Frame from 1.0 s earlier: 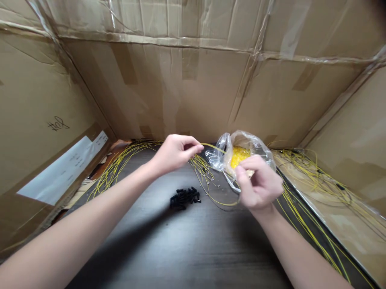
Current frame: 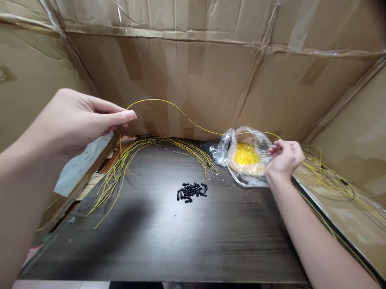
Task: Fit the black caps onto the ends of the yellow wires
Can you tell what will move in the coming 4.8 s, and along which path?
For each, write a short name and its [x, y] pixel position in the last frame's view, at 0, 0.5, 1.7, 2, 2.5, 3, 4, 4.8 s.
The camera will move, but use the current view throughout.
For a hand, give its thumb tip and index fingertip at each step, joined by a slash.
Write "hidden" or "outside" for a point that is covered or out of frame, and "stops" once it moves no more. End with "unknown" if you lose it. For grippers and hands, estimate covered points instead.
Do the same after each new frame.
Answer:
single yellow wire: [187, 118] [159, 139] [162, 150] [164, 153] [163, 152] [156, 153] [150, 154] [151, 154]
left hand: [135, 116]/[131, 117] [155, 155]/[158, 155] [181, 175]/[182, 171] [188, 179]/[187, 177] [171, 156]/[169, 159] [189, 170]/[189, 175] stops
right hand: [279, 142]/[279, 146] [216, 164]/[216, 162] [187, 196]/[186, 187] [189, 188]/[187, 188] [193, 178]/[194, 182] [194, 178]/[195, 184] stops

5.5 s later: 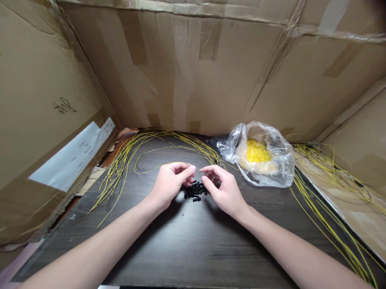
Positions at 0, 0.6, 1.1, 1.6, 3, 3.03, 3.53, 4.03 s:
left hand: [198, 168]/[196, 172] [200, 169]/[198, 174] [198, 175]/[196, 178] [197, 183]/[198, 188] [195, 174]/[193, 179] stops
right hand: [204, 178]/[201, 174] [205, 180]/[203, 184] [205, 181]/[204, 186] [204, 184]/[204, 189] [210, 170]/[212, 179] [210, 170]/[213, 179] [206, 171]/[205, 174] [208, 173]/[205, 165]

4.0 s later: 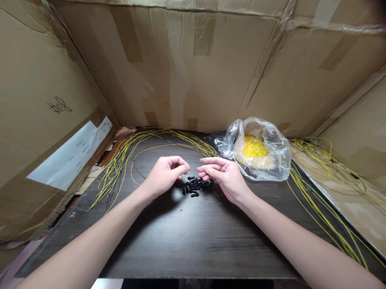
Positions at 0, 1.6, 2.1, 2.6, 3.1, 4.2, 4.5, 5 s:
left hand: [191, 169]/[190, 173] [192, 172]/[191, 176] [192, 171]/[191, 174] [193, 173]/[194, 177] [194, 175]/[194, 180] stops
right hand: [205, 168]/[202, 161] [245, 208]/[231, 197] [199, 173]/[201, 170] [201, 173]/[201, 176] [199, 176]/[195, 172] [199, 180]/[195, 175] [201, 178]/[200, 180] [200, 179]/[199, 181]

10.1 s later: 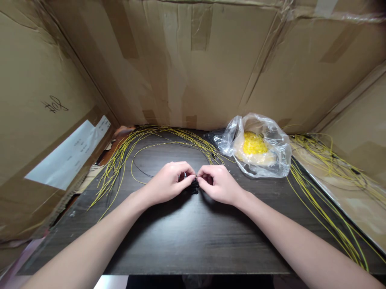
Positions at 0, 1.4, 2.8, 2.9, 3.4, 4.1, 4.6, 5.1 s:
small black cap: hidden hidden hidden hidden hidden [210, 176] [209, 172] [201, 172]
right hand: [200, 180]/[201, 184] [201, 185]/[199, 188] [208, 166]/[212, 173] [217, 154]/[221, 162] [215, 176]/[213, 178] [216, 177]/[216, 177] [214, 174]/[207, 170] [201, 171]/[201, 168]

